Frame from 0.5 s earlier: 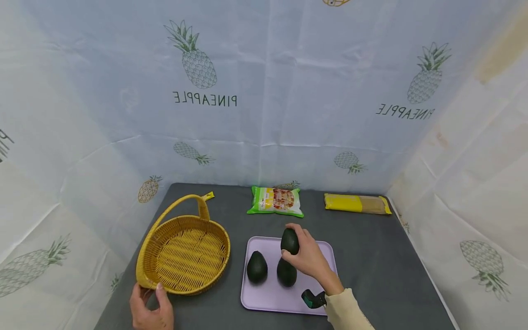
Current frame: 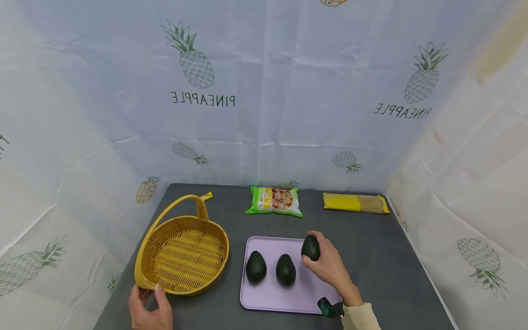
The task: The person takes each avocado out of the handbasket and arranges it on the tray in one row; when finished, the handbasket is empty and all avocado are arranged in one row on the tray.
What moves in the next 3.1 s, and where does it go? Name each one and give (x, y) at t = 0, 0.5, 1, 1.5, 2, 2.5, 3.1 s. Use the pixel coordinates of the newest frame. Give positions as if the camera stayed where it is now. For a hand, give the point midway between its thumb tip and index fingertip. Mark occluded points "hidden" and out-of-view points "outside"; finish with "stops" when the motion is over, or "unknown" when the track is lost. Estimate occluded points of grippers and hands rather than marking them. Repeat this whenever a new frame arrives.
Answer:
dark green avocado: (311, 248) (320, 259) (319, 267) (318, 271) stops
right hand: (307, 248) (316, 259) (316, 269) stops

